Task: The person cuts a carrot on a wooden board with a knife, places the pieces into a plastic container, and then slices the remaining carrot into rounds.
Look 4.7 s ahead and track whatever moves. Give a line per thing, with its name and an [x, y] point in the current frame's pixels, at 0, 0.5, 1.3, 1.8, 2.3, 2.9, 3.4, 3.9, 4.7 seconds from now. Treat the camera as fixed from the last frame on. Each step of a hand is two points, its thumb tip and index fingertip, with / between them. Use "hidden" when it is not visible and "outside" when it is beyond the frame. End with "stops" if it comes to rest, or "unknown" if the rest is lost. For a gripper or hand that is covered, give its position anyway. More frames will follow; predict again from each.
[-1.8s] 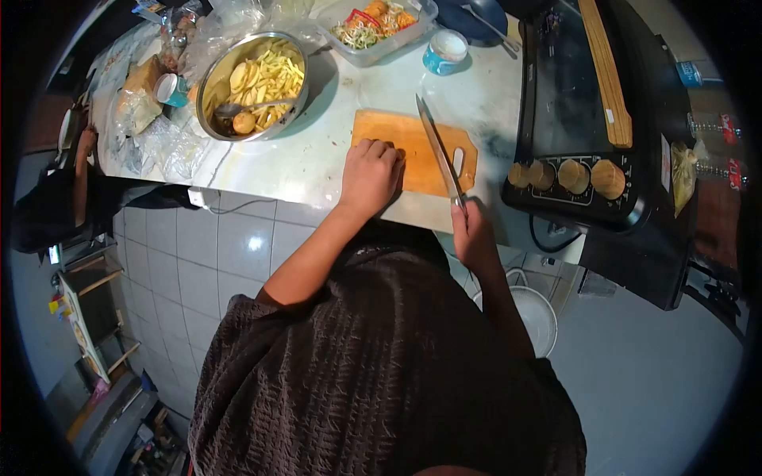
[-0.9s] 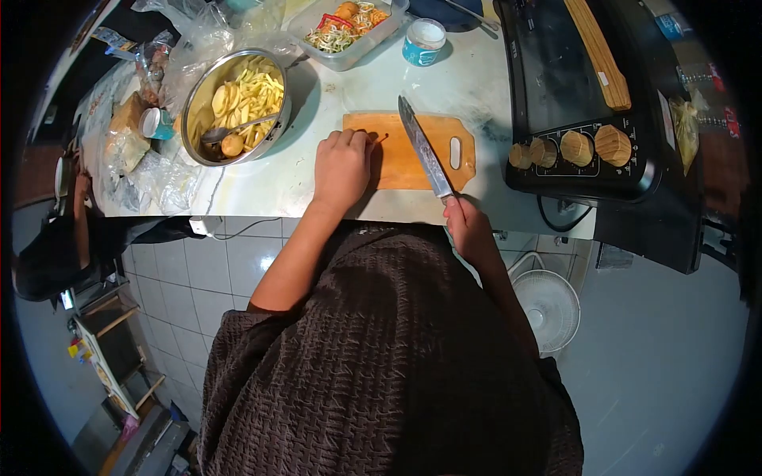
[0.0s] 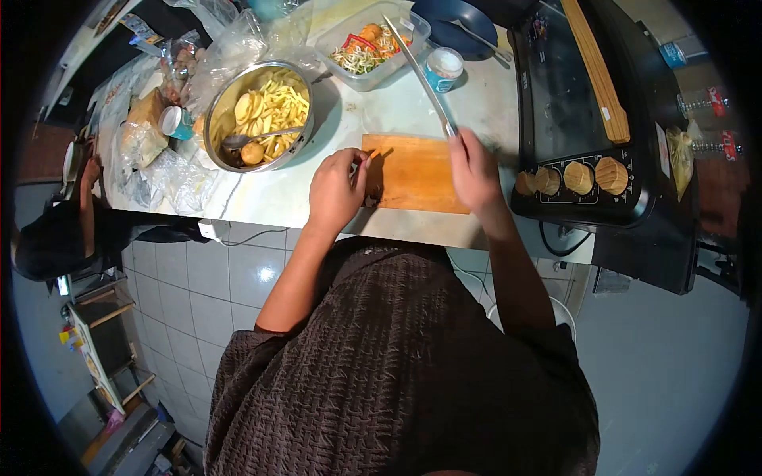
large kitchen knife: [429, 89] [443, 109] [433, 180] [428, 179] [421, 177] [425, 178] [420, 179] stops
carrot pieces: [371, 155] [363, 155] [398, 156] [408, 156] stops
left hand: [366, 158]/[359, 157] [358, 157]/[352, 155] [404, 165]/[401, 161] [407, 165]/[405, 159] [409, 165]/[409, 158] [410, 164]/[407, 160] stops
right hand: [450, 136]/[448, 135] [475, 156]/[479, 138] [449, 220]/[453, 224] [441, 221]/[447, 223] [432, 223]/[443, 227] [436, 226]/[446, 230] stops

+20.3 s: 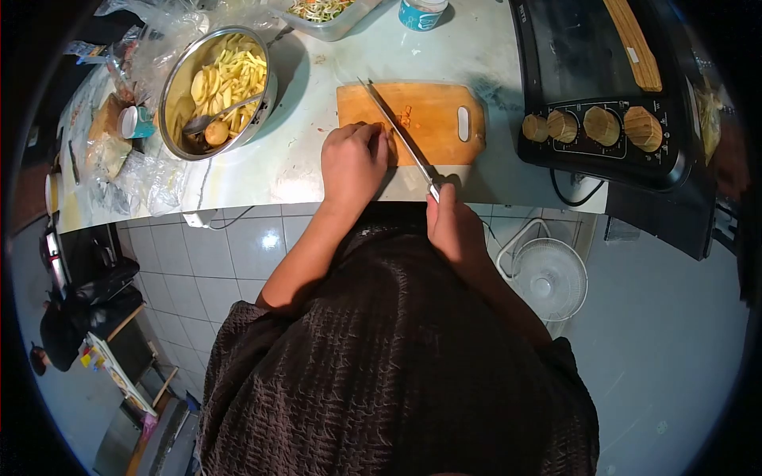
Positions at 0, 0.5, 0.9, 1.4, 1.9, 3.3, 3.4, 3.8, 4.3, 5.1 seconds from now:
large kitchen knife: [402, 142] [396, 142] [396, 141] [400, 144] [397, 147] [399, 152] [399, 151] [416, 153] [436, 149] [431, 148]
carrot pieces: [383, 126] [378, 125] [378, 124] [375, 126] [377, 127] [402, 118] [402, 118] [402, 118] [400, 120] [397, 123]
left hand: [382, 133]/[376, 128] [378, 134]/[373, 129] [377, 133]/[371, 132] [378, 131]/[369, 135] [378, 132]/[370, 133] [375, 134]/[371, 132] [374, 134]/[371, 131] [381, 131]/[377, 126] [382, 122]/[384, 111] [384, 128]/[385, 112]
right hand: [427, 197]/[442, 197] [424, 196]/[438, 197] [422, 192]/[435, 193] [426, 199]/[441, 198] [424, 200]/[439, 199] [429, 202]/[441, 202] [427, 200]/[440, 200] [443, 200]/[456, 199] [468, 193]/[481, 194] [457, 192]/[458, 195]

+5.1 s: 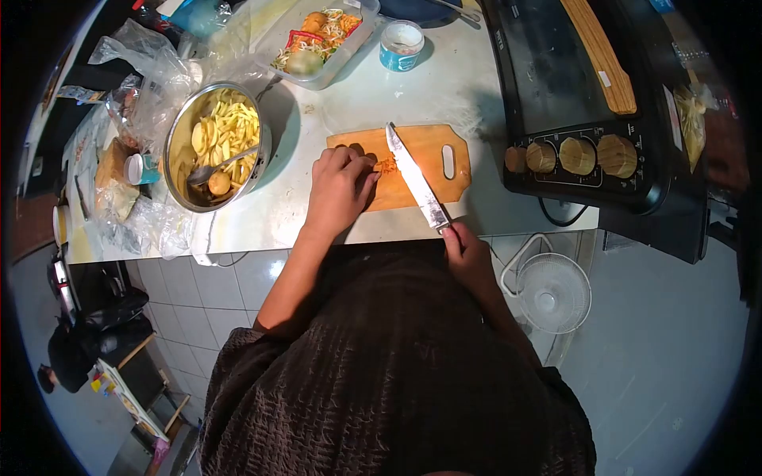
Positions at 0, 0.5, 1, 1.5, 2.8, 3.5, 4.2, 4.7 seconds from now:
large kitchen knife: [419, 188] [410, 196] [417, 188] [386, 85] [423, 105] [481, 164] [465, 170] [472, 176]
carrot pieces: [386, 165] [387, 167] [391, 149] [354, 42] [348, 25] stops
left hand: [372, 175]/[372, 160] [377, 175]/[377, 165] [355, 160]/[353, 155] [310, 173]/[308, 169] [328, 148]/[324, 147] [324, 34]/[326, 28] [313, 46]/[315, 41] [317, 48]/[318, 42]
right hand: [446, 228]/[447, 230] [436, 230]/[436, 242] [450, 223]/[446, 237] [416, 103]/[412, 126] [440, 163]/[438, 156] [483, 224]/[492, 213] [477, 223]/[485, 213] [484, 229]/[492, 214]

